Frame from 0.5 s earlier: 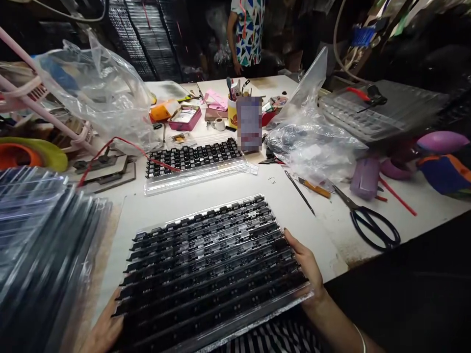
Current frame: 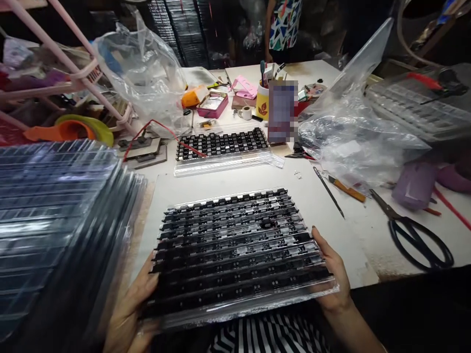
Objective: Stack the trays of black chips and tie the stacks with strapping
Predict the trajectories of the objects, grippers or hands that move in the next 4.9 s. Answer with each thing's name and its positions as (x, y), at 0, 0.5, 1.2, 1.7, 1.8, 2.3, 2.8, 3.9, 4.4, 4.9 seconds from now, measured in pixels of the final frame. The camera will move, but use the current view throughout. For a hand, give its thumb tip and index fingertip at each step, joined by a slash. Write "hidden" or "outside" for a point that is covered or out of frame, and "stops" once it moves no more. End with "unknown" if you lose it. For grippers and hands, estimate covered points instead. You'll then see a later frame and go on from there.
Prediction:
clear tray of black chips: (235, 253) (243, 244) (229, 242) (228, 242) (226, 242) (232, 246) (232, 248) (228, 246) (236, 241) (236, 241)
left hand: (158, 277)/(153, 248) (150, 274)/(157, 245) (148, 275)/(148, 251) (153, 276)/(151, 249) (153, 276)/(151, 248) (149, 275)/(157, 247) (142, 275)/(159, 247) (145, 268)/(156, 251) (131, 271)/(132, 247) unknown
right hand: (306, 229)/(285, 224) (314, 226)/(303, 229) (322, 235)/(309, 217) (298, 245)/(297, 218) (287, 248)/(275, 225) (320, 259)/(311, 236) (327, 272)/(316, 246) (319, 254)/(309, 251) (311, 225)/(304, 223) (315, 252)/(307, 253)

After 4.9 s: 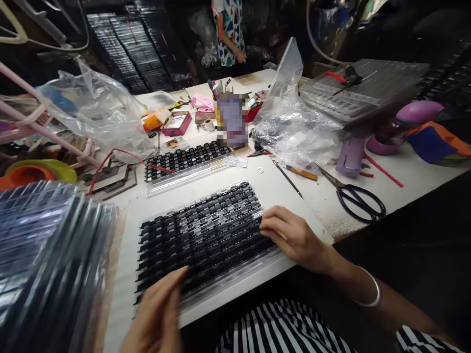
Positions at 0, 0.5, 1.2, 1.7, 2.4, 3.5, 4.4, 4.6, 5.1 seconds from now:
orange utility knife: (302, 173) (302, 173) (302, 173) (302, 173) (302, 173) (299, 169) (252, 206) (250, 208) (249, 214)
small black chip: hidden (249, 281) (262, 215) hidden hidden (259, 222) (228, 206) (232, 204) (234, 212)
right hand: (266, 230)/(260, 232) (263, 272)/(257, 282) (270, 216)/(268, 221) (267, 209)/(263, 213) (273, 202)/(266, 205) (302, 169)/(298, 172) (247, 209)/(244, 209) (246, 212)/(244, 213) (246, 221)/(243, 217)

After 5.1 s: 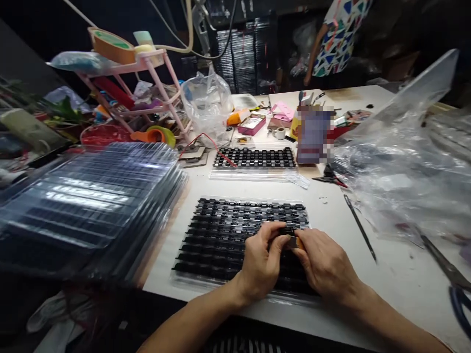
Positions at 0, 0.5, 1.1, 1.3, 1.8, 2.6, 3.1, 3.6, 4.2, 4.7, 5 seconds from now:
orange utility knife: (298, 240) (296, 241) (336, 265) (351, 277) (350, 230) (323, 248) (327, 246) (340, 223) (350, 206) (353, 214) (362, 217)
small black chip: (288, 231) (287, 230) (304, 254) (304, 252) (291, 231) (296, 240) (297, 237) (300, 242) (301, 250) stops
left hand: (286, 237)/(288, 227) (283, 238)/(289, 221) (308, 259)/(313, 250) (305, 250)/(309, 249) (297, 239)/(293, 221) (294, 237)/(304, 229) (295, 239)/(302, 229) (301, 243)/(302, 238) (304, 246)/(307, 247) stops
right hand: (296, 248)/(292, 240) (302, 250)/(300, 256) (314, 261)/(299, 246) (317, 259)/(306, 245) (338, 239)/(331, 226) (316, 252)/(304, 243) (316, 249)/(303, 239) (335, 221)/(319, 207) (340, 209)/(334, 206) (339, 212)/(331, 211) (345, 217)/(339, 220)

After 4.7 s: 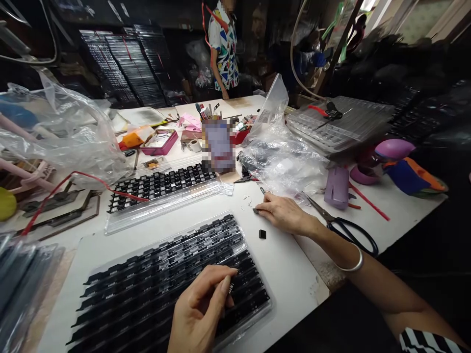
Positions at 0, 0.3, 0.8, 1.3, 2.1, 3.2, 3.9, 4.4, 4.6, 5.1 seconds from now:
orange utility knife: (263, 213) (268, 215) (273, 224) stops
small black chip: (231, 284) (231, 283) (226, 275) (226, 278) (226, 270) (226, 280) (220, 278) (223, 281) stops
small black square chip cover: (263, 233) (263, 233) (263, 233) (263, 233) (263, 233) (263, 233) (264, 234) (236, 288) hidden hidden
left hand: (231, 279)/(237, 276) (232, 279)/(238, 273) (223, 272)/(227, 265) (224, 272)/(229, 270) (231, 279)/(225, 259) (237, 285)/(229, 271) (218, 268)/(220, 269) (221, 270)/(224, 273) (223, 273)/(225, 271) (223, 273)/(225, 272)
right hand: (259, 211)/(255, 211) (264, 214)/(262, 217) (251, 200)/(251, 202) (263, 203)/(262, 208) (258, 208)/(260, 211) (241, 281)/(224, 281) (263, 239)/(260, 232) (245, 295)/(238, 288) (235, 294)/(230, 287) (234, 290)/(228, 286)

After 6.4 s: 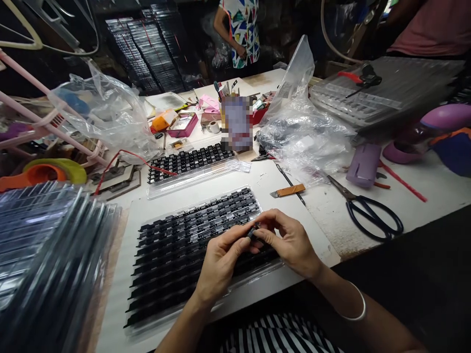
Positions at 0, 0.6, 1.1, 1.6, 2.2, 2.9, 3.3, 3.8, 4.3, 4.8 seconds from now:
small black chip: (252, 232) (249, 235) (246, 236) (243, 237) (261, 245) (267, 261) (259, 215) hidden hidden hidden
left hand: (250, 239)/(255, 223) (254, 240)/(258, 228) (252, 240)/(255, 229) (247, 240)/(251, 232) (256, 250)/(266, 243) (261, 266)/(271, 253) (212, 257)/(215, 239) unknown
right hand: (258, 230)/(256, 226) (258, 233)/(256, 240) (257, 236)/(254, 243) (256, 237)/(251, 243) (268, 252)/(268, 252) (266, 264)/(274, 267) (262, 216)/(261, 216) (271, 213)/(260, 212) (277, 222)/(259, 210) (273, 226)/(255, 216)

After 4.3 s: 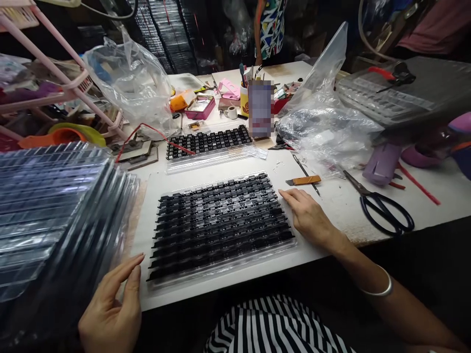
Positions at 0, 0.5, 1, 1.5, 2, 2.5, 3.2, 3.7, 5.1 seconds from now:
clear tray of black chips: (219, 224) (220, 224) (218, 229) (218, 227) (217, 225) (215, 214) (218, 208) (219, 210) (216, 208)
left hand: (140, 273)/(139, 256) (140, 268)/(140, 255) (130, 279)/(137, 261) (136, 278)/(139, 261) (129, 273)/(136, 265) (134, 265)/(134, 251) (149, 259)/(149, 238) (144, 257)/(144, 241) (143, 261)/(152, 241)
right hand: (293, 205)/(276, 193) (289, 208)/(271, 198) (288, 212)/(274, 198) (288, 212)/(278, 197) (293, 220)/(283, 209) (299, 213)/(292, 202) (288, 210)/(279, 200) (288, 213)/(273, 204) (289, 216)/(275, 213)

